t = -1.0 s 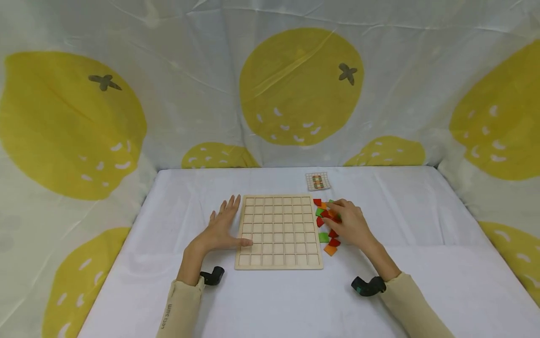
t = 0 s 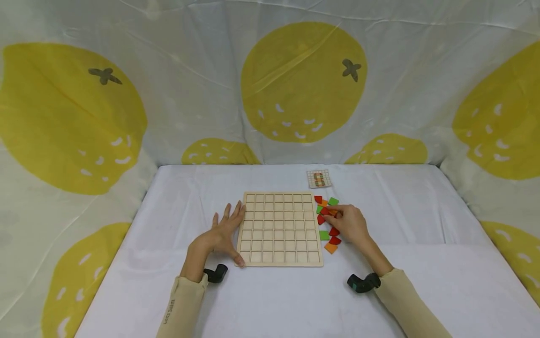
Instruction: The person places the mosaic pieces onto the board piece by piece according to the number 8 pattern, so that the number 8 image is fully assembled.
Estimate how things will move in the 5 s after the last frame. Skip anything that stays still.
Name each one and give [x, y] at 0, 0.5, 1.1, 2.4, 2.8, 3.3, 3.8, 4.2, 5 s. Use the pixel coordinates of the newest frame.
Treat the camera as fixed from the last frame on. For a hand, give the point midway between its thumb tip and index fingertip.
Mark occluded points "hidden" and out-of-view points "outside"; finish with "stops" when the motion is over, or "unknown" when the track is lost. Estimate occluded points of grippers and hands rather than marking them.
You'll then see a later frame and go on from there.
red quarter-circle tile: [327, 211] [325, 208] [292, 206] stops
right hand: [320, 213] [320, 211] [289, 206] [285, 205] [284, 206] [306, 208] [329, 211] stops

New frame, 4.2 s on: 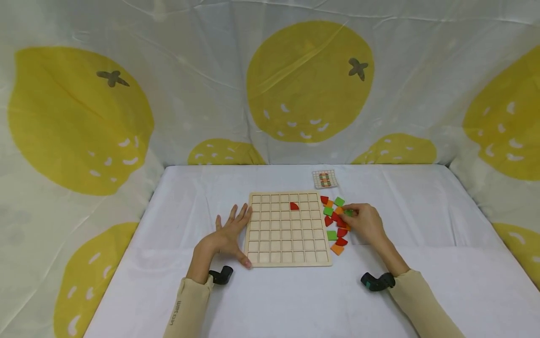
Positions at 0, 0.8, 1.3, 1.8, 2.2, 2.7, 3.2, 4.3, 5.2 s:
orange square tile: [339, 211] [340, 212] [336, 210] [314, 212] [295, 208] [288, 206] stops
right hand: [337, 213] [339, 214] [334, 212] [311, 212] [291, 208] [283, 205] [281, 205] [325, 209] [321, 207]

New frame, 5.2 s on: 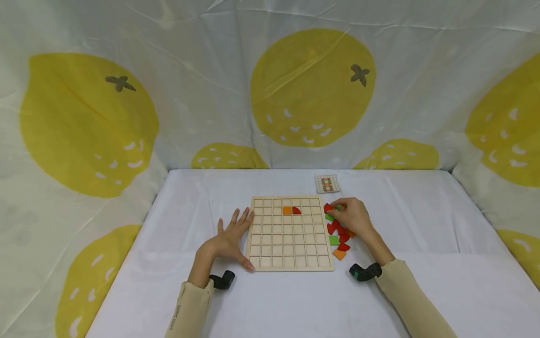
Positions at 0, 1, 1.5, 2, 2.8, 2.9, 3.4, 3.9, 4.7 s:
red quarter-circle tile: [328, 207] [330, 215] [330, 214] [311, 214] [281, 211] stops
right hand: [324, 211] [325, 218] [326, 215] [306, 215] [276, 210] [275, 210] [274, 209] [273, 210] [308, 215]

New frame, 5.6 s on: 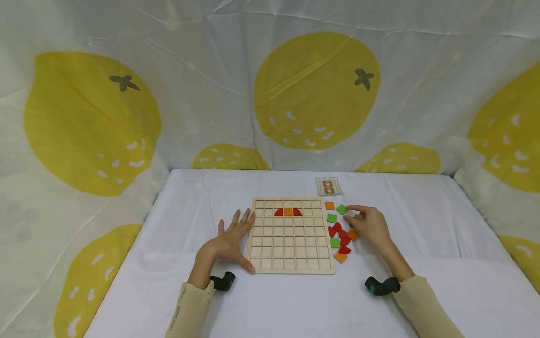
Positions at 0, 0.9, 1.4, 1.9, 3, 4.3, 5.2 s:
green square tile: [342, 209] [341, 210] [340, 210] [331, 212] [301, 221] stops
right hand: [341, 214] [339, 213] [339, 212] [329, 214] [297, 220] [294, 221] [327, 212]

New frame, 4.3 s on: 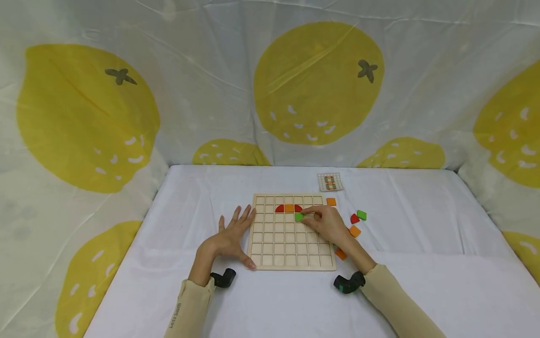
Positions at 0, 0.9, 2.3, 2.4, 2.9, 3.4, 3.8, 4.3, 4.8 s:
right hand: [296, 217] [329, 209] [350, 218] [350, 218] [351, 220] [348, 220] stops

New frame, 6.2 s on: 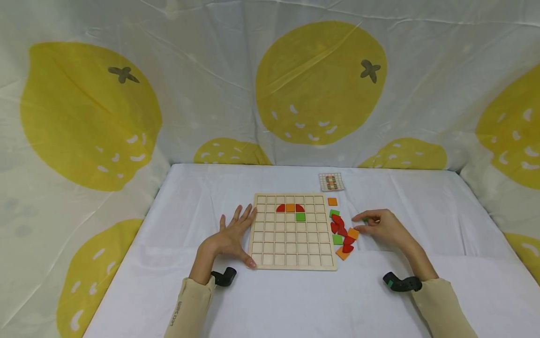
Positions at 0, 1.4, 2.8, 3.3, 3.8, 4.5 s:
red quarter-circle tile: [337, 219] [337, 221] [311, 228] [304, 226] stops
right hand: [349, 225] [333, 221] [306, 230] [300, 227] [297, 225] [307, 220]

